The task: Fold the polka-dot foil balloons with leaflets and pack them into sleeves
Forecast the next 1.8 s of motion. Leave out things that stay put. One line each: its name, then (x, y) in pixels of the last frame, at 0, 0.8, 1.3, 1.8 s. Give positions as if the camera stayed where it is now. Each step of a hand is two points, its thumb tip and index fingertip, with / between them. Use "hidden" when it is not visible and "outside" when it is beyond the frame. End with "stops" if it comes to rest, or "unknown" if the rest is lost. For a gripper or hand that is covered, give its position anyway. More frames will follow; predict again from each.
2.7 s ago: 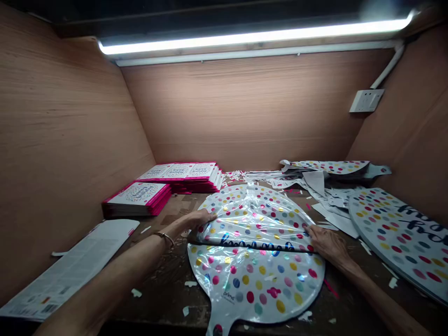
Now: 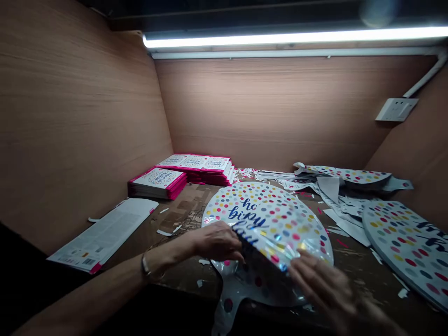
polka-dot foil birthday balloon: (274, 245) (281, 265) (281, 272) (272, 248)
left hand: (247, 246)/(238, 245) (271, 274)/(270, 237) (266, 315)/(270, 253) (249, 239)/(254, 247)
right hand: (320, 295)/(292, 277) (265, 228)/(258, 221) (274, 220)/(270, 209) (292, 213)/(283, 207)

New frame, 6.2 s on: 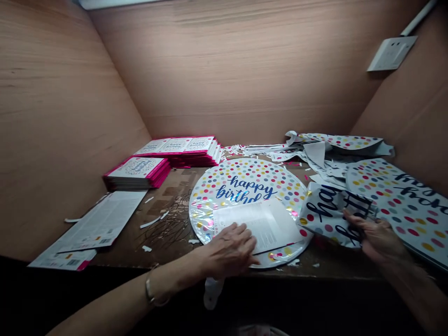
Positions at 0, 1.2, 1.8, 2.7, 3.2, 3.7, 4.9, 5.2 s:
polka-dot foil birthday balloon: hidden (327, 217) (329, 217) (312, 210) (310, 217) (302, 218) hidden hidden
white printed packaging sleeve: (255, 227) (251, 222) (250, 224) (247, 223) (248, 220) (246, 224) (244, 228) (244, 228)
left hand: (260, 265)/(251, 251) (299, 248)/(287, 236) (300, 254)/(289, 238) (302, 253)/(290, 239) (305, 257)/(292, 242) (299, 252)/(290, 247) (235, 236)/(238, 214) (235, 239)/(238, 214)

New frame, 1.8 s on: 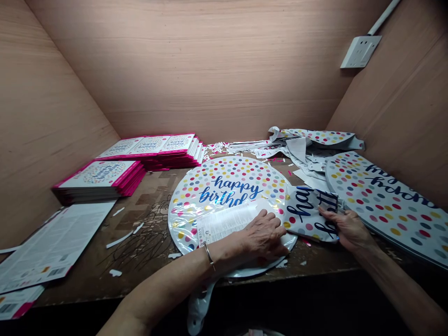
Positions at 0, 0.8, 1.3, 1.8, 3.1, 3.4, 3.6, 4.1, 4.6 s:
polka-dot foil birthday balloon: (313, 213) (297, 208) (295, 215) (288, 217) hidden hidden hidden hidden hidden
white printed packaging sleeve: (237, 229) (234, 227) (234, 224) (233, 228) (230, 234) (230, 234) (226, 230) (234, 228) (243, 230)
left hand: (288, 254)/(276, 239) (290, 253)/(277, 239) (292, 258)/(280, 242) (287, 253)/(278, 248) (221, 245)/(223, 219) (220, 248)/(224, 219) (217, 241)/(221, 215) (226, 227)/(229, 210) (268, 249)/(263, 220)
right hand: (317, 210)/(322, 206) (300, 202)/(302, 202) (294, 209)/(296, 209) (289, 203)/(283, 185) unknown

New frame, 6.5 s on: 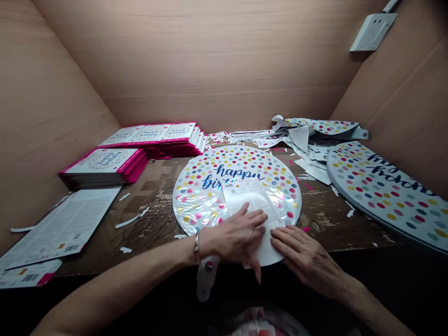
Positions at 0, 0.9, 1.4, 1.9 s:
white printed packaging sleeve: (253, 222) (252, 211) (249, 249) outside
left hand: (262, 276)/(265, 240) (256, 258)/(254, 233) unknown
right hand: (287, 253)/(272, 242) (273, 226)/(273, 230) (296, 278)/(275, 267) (395, 317)/(364, 294)

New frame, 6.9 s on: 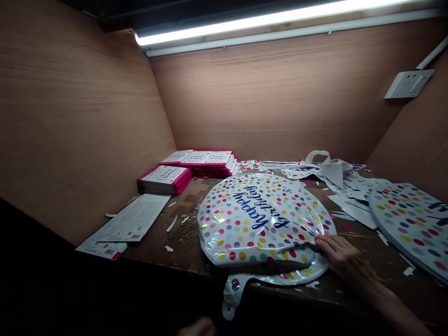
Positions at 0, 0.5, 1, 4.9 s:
right hand: (325, 247)/(314, 243) (326, 245)/(316, 241) (345, 242)/(325, 236) (348, 245)/(346, 243)

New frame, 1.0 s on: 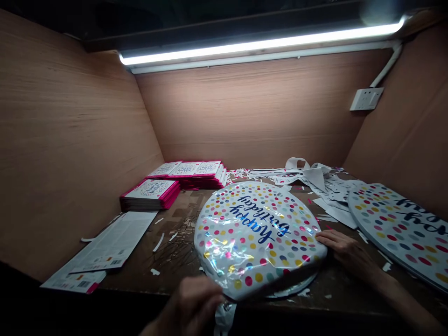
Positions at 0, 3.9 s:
polka-dot foil birthday balloon: (258, 233) (256, 224)
left hand: (218, 302)/(227, 293) (195, 243)/(200, 245)
right hand: (333, 246)/(314, 242) (335, 249)/(333, 247)

